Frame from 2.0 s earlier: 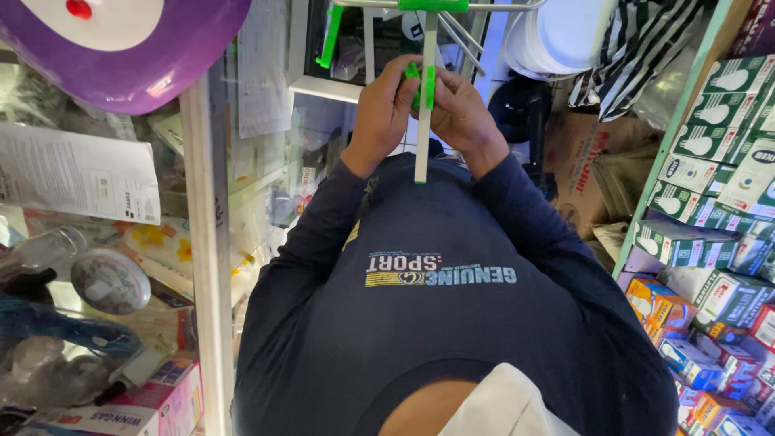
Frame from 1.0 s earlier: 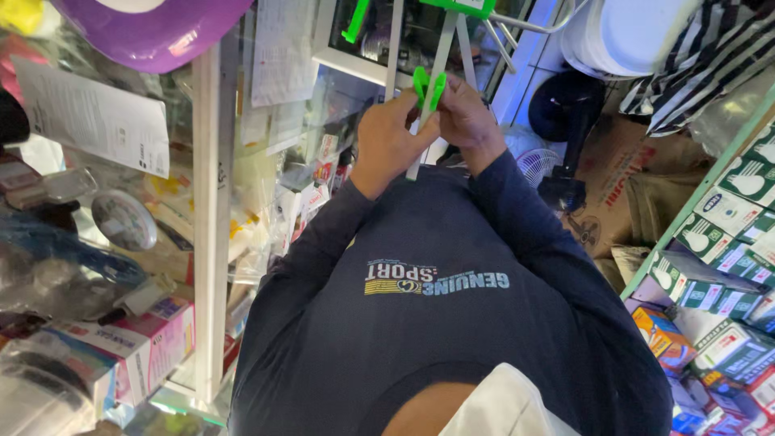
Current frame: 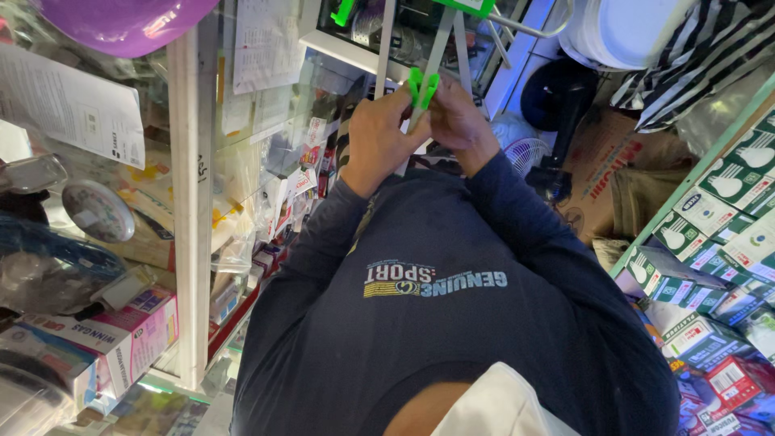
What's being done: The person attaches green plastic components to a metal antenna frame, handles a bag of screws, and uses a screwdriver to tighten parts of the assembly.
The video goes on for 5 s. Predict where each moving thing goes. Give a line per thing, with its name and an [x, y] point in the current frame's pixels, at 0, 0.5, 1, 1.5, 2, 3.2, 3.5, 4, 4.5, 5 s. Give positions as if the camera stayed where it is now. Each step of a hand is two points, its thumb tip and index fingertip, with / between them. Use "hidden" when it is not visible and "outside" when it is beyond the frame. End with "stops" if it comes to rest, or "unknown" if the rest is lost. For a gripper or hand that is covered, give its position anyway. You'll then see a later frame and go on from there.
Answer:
metal antenna frame with green junction box: [451, 12] [446, 21] [437, 31] [444, 22] [455, 13] [528, 65] [518, 66] [523, 66] [529, 69] [529, 70]
green plastic V-shaped bracket: [423, 88] [419, 86] [413, 79] [413, 75] [418, 73] [479, 103] [474, 106] stops
left hand: [428, 115]/[415, 105] [428, 111]/[410, 112] [423, 105]/[407, 107] [431, 96]/[425, 79] [430, 102]/[417, 84] [461, 117]/[475, 119] [457, 117]/[472, 123] [458, 124]/[470, 121] [461, 127]/[472, 127] [457, 131]/[474, 127]
right hand: [437, 81]/[413, 78] [438, 82]/[418, 67] [436, 83]/[420, 69] [432, 84]/[416, 60] [436, 81]/[431, 48] [505, 122]/[512, 113] [487, 120]/[499, 113] [486, 127]/[500, 114] [470, 134]/[499, 90] [461, 135]/[493, 94]

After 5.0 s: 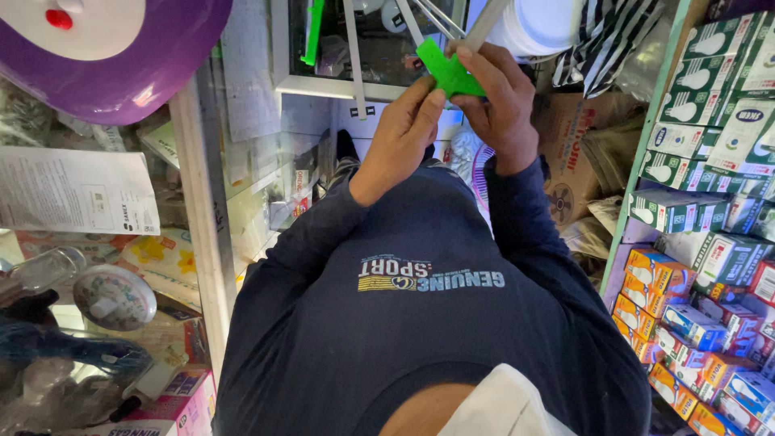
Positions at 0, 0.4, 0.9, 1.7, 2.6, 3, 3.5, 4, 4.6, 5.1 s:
metal antenna frame with green junction box: [489, 18] [499, 17] [486, 11] [494, 18] [501, 11] outside outside outside outside outside
green plastic V-shaped bracket: [452, 73] [449, 83] [442, 84] [443, 91] [486, 81] [504, 56] [501, 62] [481, 47] [443, 43] [437, 42]
left hand: [439, 97]/[452, 91] [437, 103]/[442, 90] [433, 101]/[439, 100] [434, 110]/[435, 90] [473, 106]/[493, 104] [491, 82]/[509, 79] [488, 85]/[503, 80] [453, 66]/[474, 90] [432, 68]/[452, 72] [430, 65]/[437, 68]
right hand: [445, 98]/[465, 47] [453, 107]/[457, 50] [451, 110]/[451, 43] [453, 116]/[442, 73] [538, 100]/[523, 23] [533, 75]/outside [526, 80]/[527, 34] [489, 74]/[503, 2] [446, 64]/outside [486, 30]/[489, 8]

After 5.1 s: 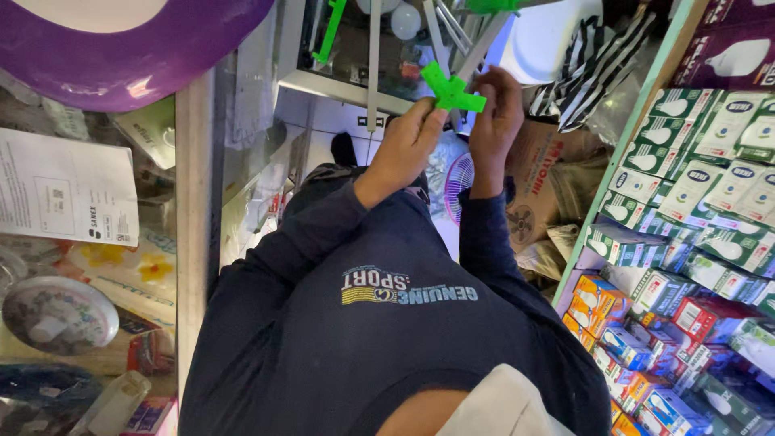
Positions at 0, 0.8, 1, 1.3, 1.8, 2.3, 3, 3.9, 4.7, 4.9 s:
metal antenna frame with green junction box: [496, 15] outside outside outside outside outside outside outside outside outside
green plastic V-shaped bracket: [451, 92] [439, 57] [454, 23] outside outside outside outside [455, 34] [459, 37] [458, 41]
screwdriver with red and white handle: hidden hidden hidden hidden hidden hidden outside [455, 84] stops
left hand: [442, 112]/[445, 114] [429, 82]/[430, 89] [445, 46]/[448, 54] outside outside outside outside [434, 56]/[439, 79] [439, 55]/[440, 81] [438, 61]/[451, 53]
right hand: [488, 85]/[492, 66] [478, 71]/[490, 58] [537, 10]/outside outside unknown

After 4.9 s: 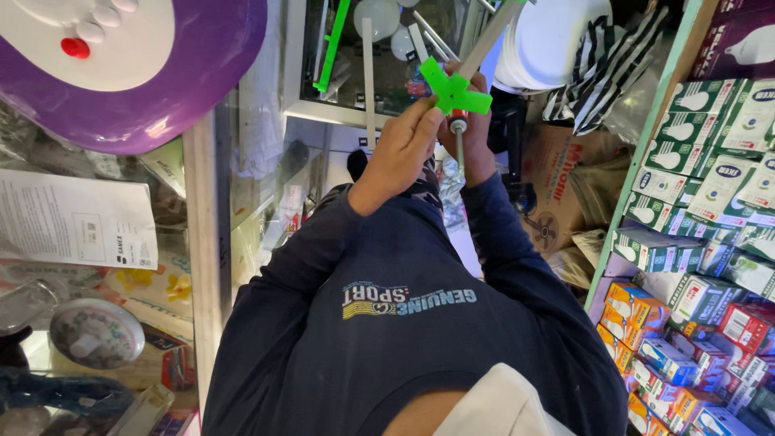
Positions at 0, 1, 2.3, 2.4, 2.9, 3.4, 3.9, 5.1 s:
metal antenna frame with green junction box: [500, 19] [522, 24] [512, 43] [511, 43] [501, 48] [526, 43] [533, 44] [507, 41]
green plastic V-shaped bracket: [453, 92] [461, 107] [455, 115] [454, 115] [455, 113] [463, 121] [460, 120] [454, 114]
screwdriver with red and white handle: [459, 124] [507, 124] [499, 126] [498, 126] [496, 99] [475, 94] [467, 94] [491, 103]
left hand: [435, 113]/[448, 102] [442, 132]/[446, 110] [440, 135]/[440, 132] [439, 135]/[440, 132] [439, 133]/[443, 130] [447, 142]/[449, 140] [444, 141]/[450, 132] [438, 135]/[442, 142]
right hand: [434, 99]/[444, 81] [457, 111]/[471, 95] [459, 124]/[468, 113] [459, 124]/[469, 113] [451, 112]/[462, 99] [438, 100]/[450, 81] [431, 111]/[438, 95] [437, 114]/[448, 101]

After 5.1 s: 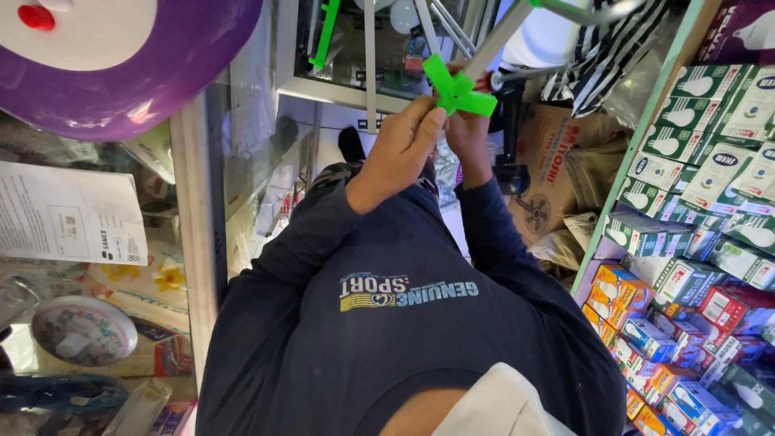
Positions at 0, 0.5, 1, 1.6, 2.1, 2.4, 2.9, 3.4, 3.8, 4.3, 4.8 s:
metal antenna frame with green junction box: [518, 12] [511, 15] [528, 16] [531, 18] [522, 13] [502, 9] outside outside outside outside outside
green plastic V-shaped bracket: [457, 92] [453, 90] [460, 98] [460, 100] [453, 91] [452, 71] [415, 70] [375, 63] [380, 29] [382, 15] [393, 33]
screwdriver with red and white handle: [494, 81] [455, 121] [458, 86] [457, 85] [468, 128] [504, 127] outside hidden hidden hidden hidden
left hand: [439, 114]/[443, 122] [435, 113]/[441, 105] [440, 120]/[443, 119] [440, 122]/[441, 120] [435, 114]/[433, 118] [432, 98]/[435, 96] [404, 96]/[412, 107] [379, 72]/[386, 88] [388, 35]/[399, 40] [387, 24]/[393, 41] [396, 59]/[388, 53]
right hand: [436, 91]/[448, 77] [434, 93]/[443, 72] [445, 78]/[449, 60] [436, 79]/[445, 55] [440, 119]/[448, 96] [496, 151]/[518, 133] [541, 15]/outside unknown

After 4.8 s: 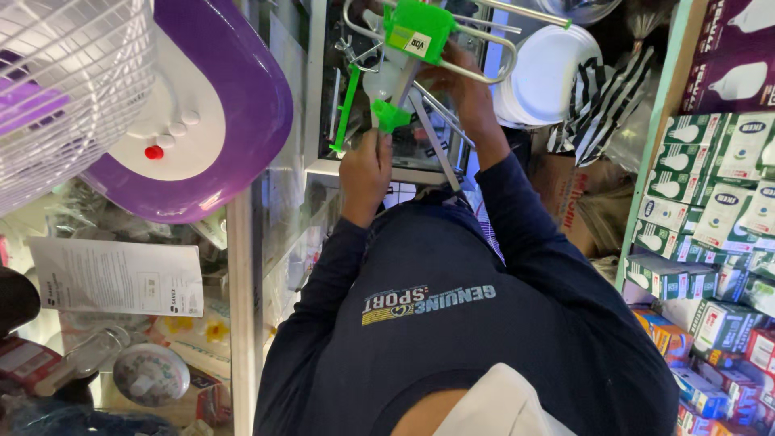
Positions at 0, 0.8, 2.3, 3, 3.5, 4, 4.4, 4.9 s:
metal antenna frame with green junction box: [418, 34] [387, 79] [396, 96] [395, 86] stops
green plastic V-shaped bracket: [390, 115] [366, 153] [374, 161] stops
left hand: [388, 137]/[381, 134] [385, 170]/[372, 167] [362, 140]/[354, 151] [349, 110]/[345, 113] unknown
right hand: [465, 57]/[438, 39] [463, 88]/[412, 95] [433, 87]/[425, 83] [446, 15]/[449, 18] outside outside outside outside

